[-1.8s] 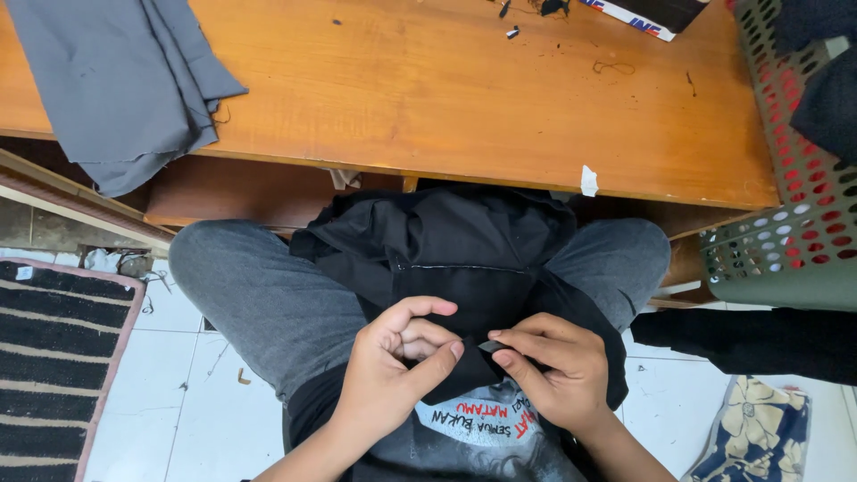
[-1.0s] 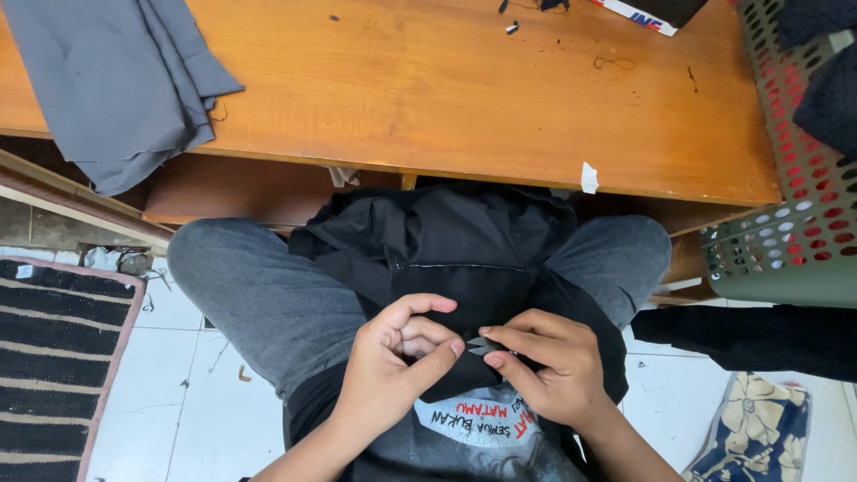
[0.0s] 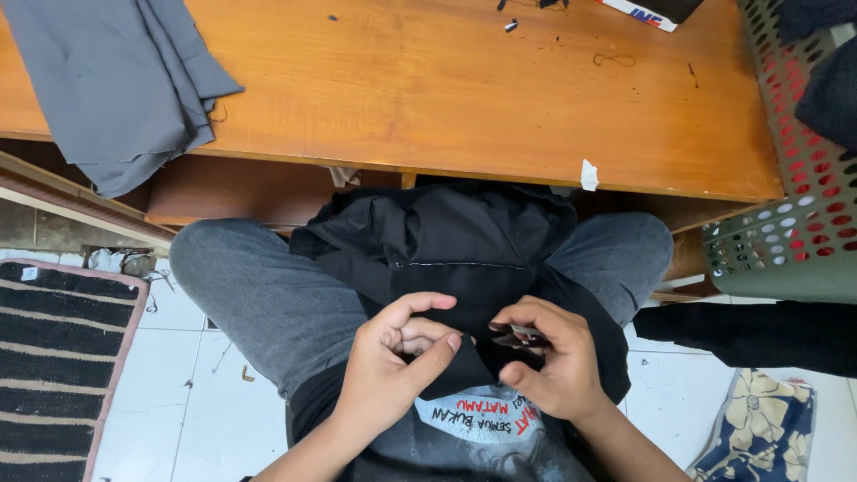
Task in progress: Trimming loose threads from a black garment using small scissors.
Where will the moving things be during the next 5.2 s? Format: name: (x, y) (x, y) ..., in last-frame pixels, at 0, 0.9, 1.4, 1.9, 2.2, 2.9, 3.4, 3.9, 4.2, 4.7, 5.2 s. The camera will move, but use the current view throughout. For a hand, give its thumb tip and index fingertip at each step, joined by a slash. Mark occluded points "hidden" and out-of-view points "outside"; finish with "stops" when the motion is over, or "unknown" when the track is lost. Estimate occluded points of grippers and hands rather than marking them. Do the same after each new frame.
black garment: (449, 261) (450, 259) (449, 260) (448, 261) (447, 259) (446, 259) (428, 264) stops
small thread scissors: (520, 339) (513, 340) (539, 328) (514, 413) (507, 427) (530, 345) (551, 312) (519, 319) (546, 323) (536, 351) (534, 352)
left hand: (457, 341)/(454, 306) (458, 344)/(458, 305) (456, 337)/(459, 305) (448, 346)/(464, 351) (448, 350)/(456, 349) (395, 315)/(380, 324) (314, 275)/(298, 276) (305, 265)/(292, 259) (297, 259)/(265, 228) (463, 354)/(454, 344) (470, 389)/(461, 354)
right hand: (504, 374)/(496, 328) (479, 334)/(478, 337) (512, 318)/(508, 349) (481, 369)/(479, 368) (491, 388)/(476, 380) (486, 336)/(489, 326) (517, 299)/(511, 306) (483, 319)/(495, 329) (504, 321)/(507, 326) (491, 351)/(487, 353) (489, 341)/(486, 342)

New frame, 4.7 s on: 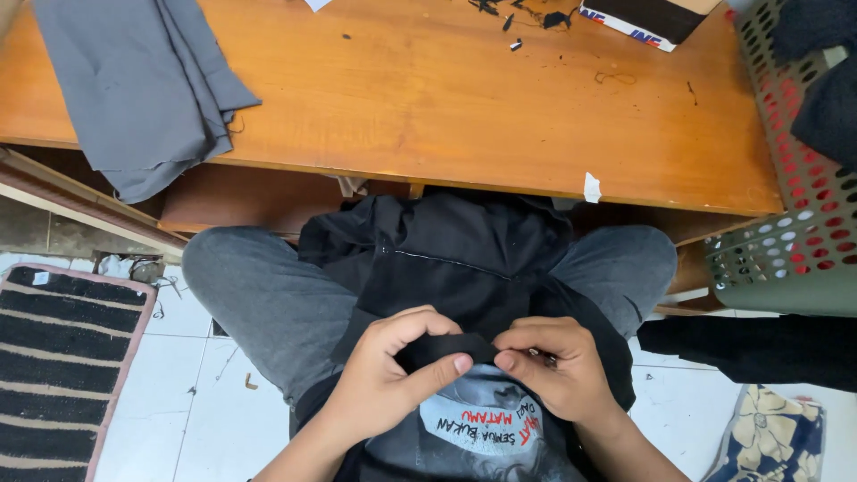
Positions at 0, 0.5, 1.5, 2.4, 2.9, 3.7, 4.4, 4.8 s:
small thread scissors: (541, 357) (538, 359) (519, 461) (523, 377) (489, 346) (500, 343) (555, 301) (566, 289)
left hand: (470, 359)/(461, 349) (476, 393)/(468, 359) (439, 360)/(466, 353) (471, 359)/(471, 364) (468, 358)/(468, 369) (468, 351)/(468, 363) (368, 284)/(381, 296) (365, 276)/(375, 285)
right hand: (496, 358)/(493, 359) (495, 347)/(492, 349) (496, 413)/(493, 400) (543, 374)/(505, 356) (501, 350)/(492, 329) (513, 340)/(500, 332) (503, 299)/(548, 315) (516, 286)/(555, 307)

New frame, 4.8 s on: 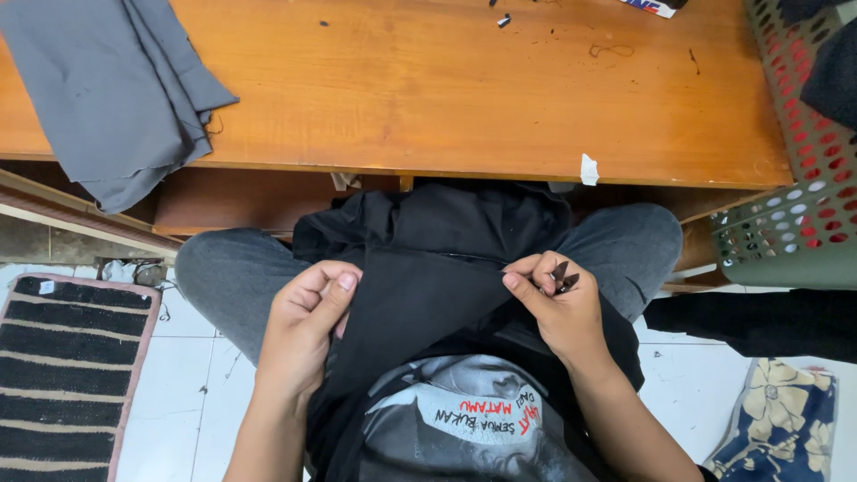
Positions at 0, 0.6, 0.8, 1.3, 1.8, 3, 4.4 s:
black garment: (435, 265) (436, 268) (433, 269) (431, 278) (433, 293) (435, 255) (424, 262)
small thread scissors: (562, 278) (520, 342) (551, 361) (569, 367) (607, 456) (629, 131) (621, 151)
left hand: (352, 276)/(363, 284) (392, 315)/(371, 268) (376, 286)/(365, 287) (385, 297)/(396, 301) (399, 319)/(425, 316) (341, 257)/(379, 239) (339, 283)/(365, 270)
right hand: (510, 277)/(551, 298) (471, 324)/(514, 344) (493, 373)/(546, 359) (508, 374)/(564, 365) outside (617, 140)/(636, 117) (513, 239)/(486, 249)

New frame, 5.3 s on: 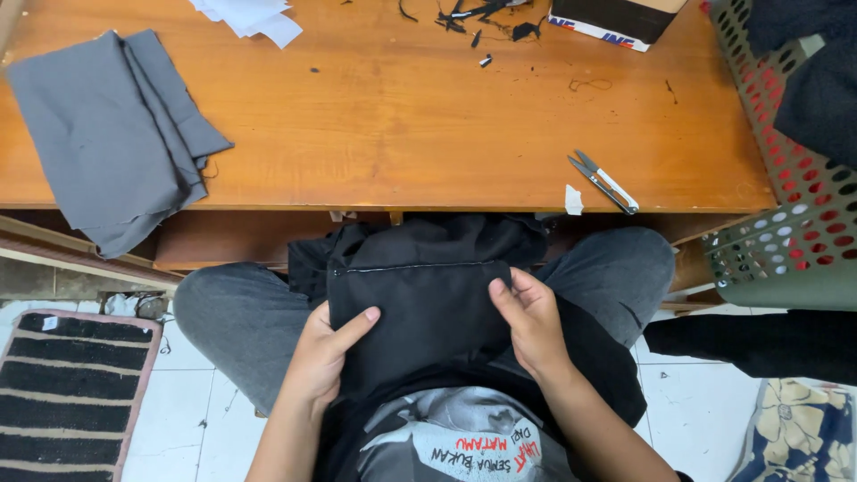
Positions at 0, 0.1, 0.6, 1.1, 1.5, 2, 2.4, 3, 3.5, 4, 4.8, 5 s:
black garment: (418, 297) (420, 299) (416, 295) (416, 287) (382, 298) (348, 268) (387, 311) (385, 301) (413, 290) (412, 300) (431, 318) (418, 316)
left hand: (376, 312)/(379, 298) (389, 317)/(388, 302) (351, 288)/(365, 282) (323, 278)/(374, 268) (266, 259)/(310, 243) (141, 281)/(191, 223) (381, 320)/(233, 273) (275, 323)/(167, 280) (415, 313)/(409, 319) (361, 336)/(363, 355) (419, 347)/(444, 351) (415, 361)/(438, 367)
right hand: (493, 283)/(483, 285) (460, 314)/(475, 279) (497, 298)/(485, 271) (506, 288)/(500, 249) (452, 344)/(477, 373) (469, 289)/(451, 296) (453, 364)/(446, 367) (455, 356)/(453, 362) (456, 363)/(454, 363) (469, 359)/(465, 365) (537, 266)/(518, 272) (511, 319)/(493, 305)

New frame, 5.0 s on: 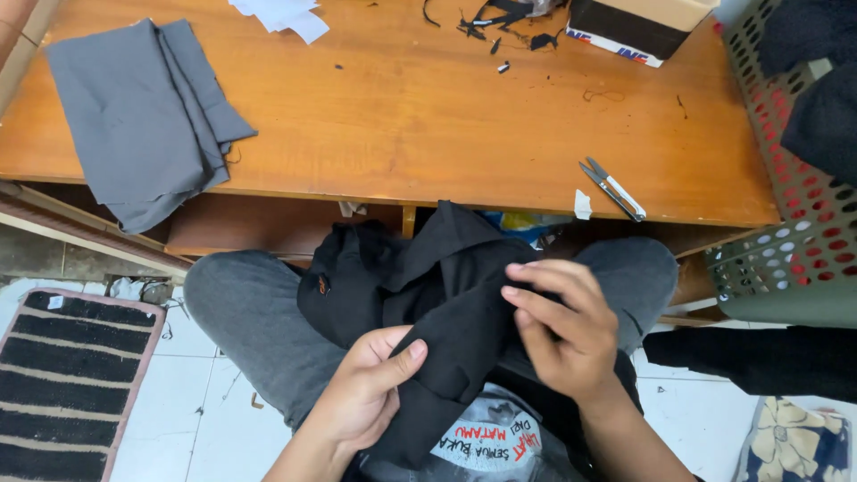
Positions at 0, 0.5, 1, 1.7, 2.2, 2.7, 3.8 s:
black garment: (431, 301) (430, 291) (419, 283) (370, 290) (508, 338) (442, 348) (422, 366)
left hand: (425, 346)/(446, 353) (413, 378)/(433, 338) (382, 317)/(399, 245) (315, 311)/(306, 221) (397, 404)/(486, 399) (349, 319)/(403, 313) (247, 303)/(328, 300)
right hand: (522, 306)/(504, 293) (534, 361)/(517, 325) (384, 465)/(406, 480) (445, 288)/(429, 269) (664, 286)/(629, 302) (504, 260)/(517, 275) (578, 332)/(561, 347)

